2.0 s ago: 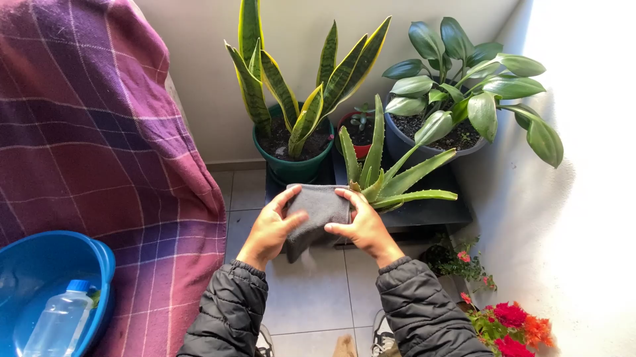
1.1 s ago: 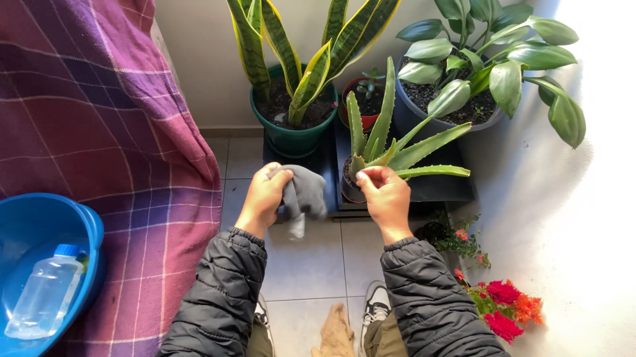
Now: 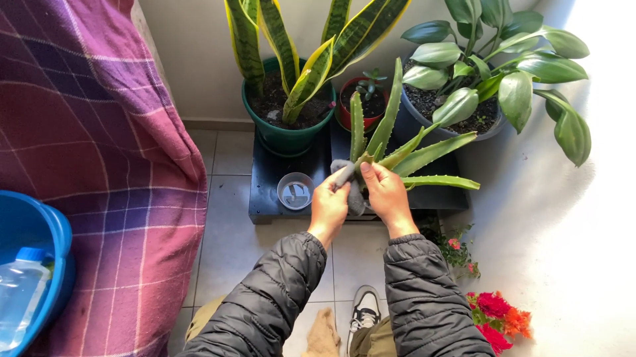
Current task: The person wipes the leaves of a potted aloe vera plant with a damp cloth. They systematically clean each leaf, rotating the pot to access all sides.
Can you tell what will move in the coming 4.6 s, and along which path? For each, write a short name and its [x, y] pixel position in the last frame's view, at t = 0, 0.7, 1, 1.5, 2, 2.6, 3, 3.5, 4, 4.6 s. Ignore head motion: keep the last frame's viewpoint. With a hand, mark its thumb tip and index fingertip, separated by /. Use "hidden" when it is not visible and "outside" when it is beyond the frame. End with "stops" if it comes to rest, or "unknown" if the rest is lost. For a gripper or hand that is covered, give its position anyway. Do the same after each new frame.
gray cloth: [347, 184] [324, 185] [334, 188] [348, 190] [349, 190] [350, 184] [351, 189] [353, 194] [362, 190] [350, 184]
left hand: [351, 182]/[349, 167] [315, 162]/[314, 162] [337, 175]/[330, 171] [348, 180]/[346, 177] [350, 182]/[346, 178] [357, 179]/[350, 171] [357, 186]/[351, 176] [357, 191]/[353, 182] [361, 189]/[363, 179] [352, 183]/[352, 173]
right hand: [363, 165]/[361, 164] [366, 169]/[362, 171] [367, 170]/[362, 176] [366, 170]/[361, 175] [360, 169]/[355, 169] [369, 163]/[354, 165] [367, 163]/[354, 164] [385, 160]/[357, 162] [388, 159]/[360, 164] [373, 172]/[361, 168]

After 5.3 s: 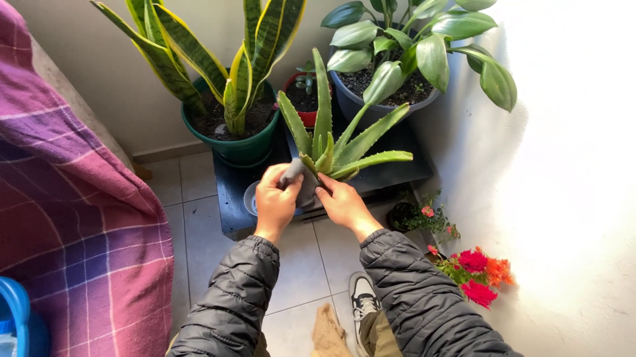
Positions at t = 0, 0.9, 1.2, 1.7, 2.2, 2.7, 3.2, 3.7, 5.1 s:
gray cloth: [301, 181] [303, 192] [315, 183] [325, 177] [325, 167] [326, 177] [312, 210] [245, 164] [307, 200]
left hand: [299, 178]/[297, 168] [297, 185]/[294, 179] [312, 182]/[305, 173] [332, 181]/[324, 165] [327, 178]/[322, 152] [330, 185]/[325, 171] [312, 201]/[311, 191] [231, 166]/[224, 156] [279, 193]/[278, 186]
right hand: [314, 188]/[315, 174] [344, 181]/[341, 168] [344, 174]/[338, 151] [352, 161]/[332, 141] [360, 164]/[331, 143] [363, 161]/[332, 144] [337, 171]/[333, 149] [327, 191]/[329, 186] [306, 194]/[309, 178]

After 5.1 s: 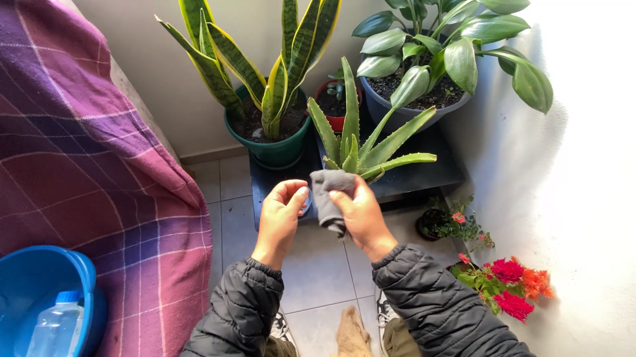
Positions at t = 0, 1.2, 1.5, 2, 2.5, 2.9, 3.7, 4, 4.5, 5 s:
gray cloth: [332, 196] [284, 157] [302, 127] [338, 100] [383, 127] [400, 131] [409, 126] [404, 129] [396, 128] [395, 128]
left hand: [306, 190]/[306, 183] [288, 161]/[272, 152] [306, 138]/[293, 127] [339, 115]/[332, 98] [373, 134]/[385, 117] [395, 135]/[409, 126] [405, 128]/[417, 118] [397, 131]/[411, 122] [397, 135]/[405, 131] [391, 133]/[391, 135]
right hand: [331, 191]/[335, 176] [476, 143]/[453, 141] [445, 122]/[427, 115] [411, 115]/[401, 109] [426, 110]/[400, 109] [428, 109]/[398, 109] [433, 108]/[401, 106] [433, 105]/[399, 105] [429, 107]/[397, 108] [431, 109]/[397, 110]

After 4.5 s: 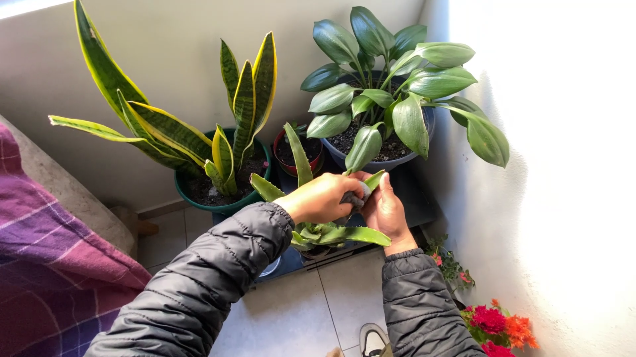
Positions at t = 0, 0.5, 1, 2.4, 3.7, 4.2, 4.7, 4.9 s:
gray cloth: [352, 199] [350, 200] [354, 204] [342, 228] [334, 225] [334, 228] [345, 223] [343, 225]
left hand: [353, 207]/[362, 201] [346, 207]/[348, 206] [351, 209]/[355, 207] [339, 227]/[341, 228] [321, 219]/[337, 221] [326, 230]/[336, 229] [337, 227]/[354, 224] [333, 229]/[348, 225]
right hand: [385, 172]/[352, 170] [388, 171]/[354, 171] [387, 171]/[354, 170] [387, 171]/[352, 171] [344, 252]/[355, 216] [342, 237]/[351, 215] [345, 238]/[356, 200] [346, 241]/[359, 204]

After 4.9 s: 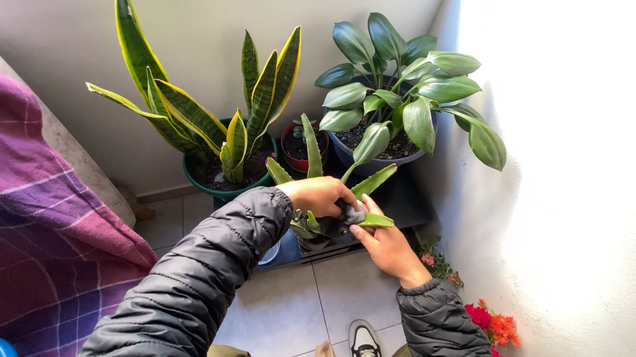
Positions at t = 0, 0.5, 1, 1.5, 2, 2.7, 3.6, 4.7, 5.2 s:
gray cloth: [351, 212] [345, 206] [343, 214] [333, 222] [348, 213] [376, 220] [375, 198] hidden [333, 194]
left hand: [341, 215]/[355, 213] [336, 204]/[349, 205] [342, 211]/[354, 215] [327, 216]/[326, 219] [346, 212]/[347, 219] [373, 218]/[384, 222] [367, 190]/[398, 185] [325, 206]/[322, 200] [334, 189]/[329, 181]
right hand: [353, 226]/[366, 195] [352, 225]/[363, 194] [353, 226]/[361, 194] [351, 226]/[357, 197] [349, 221]/[356, 192] [358, 228]/[355, 211] [375, 218]/[367, 195] [369, 183]/[342, 183] [373, 186]/[346, 180]

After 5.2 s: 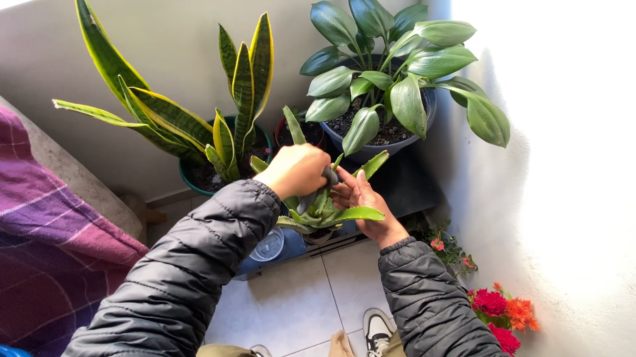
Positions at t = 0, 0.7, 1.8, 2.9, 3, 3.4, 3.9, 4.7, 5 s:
gray cloth: [322, 184] hidden hidden [309, 142] [309, 162] [318, 184] [300, 168] [266, 137] [257, 143]
left hand: [322, 179]/[318, 171] [317, 191]/[315, 195] [323, 189]/[311, 197] [299, 150]/[298, 141] [302, 157]/[306, 155] [310, 190]/[312, 189] [320, 177]/[308, 183] [252, 122]/[251, 118] [250, 133]/[254, 119]
right hand: [364, 172]/[338, 168] [361, 173]/[329, 177] [358, 174]/[327, 181] [355, 171]/[321, 178] [358, 169]/[323, 174] [352, 164]/[315, 171] stops

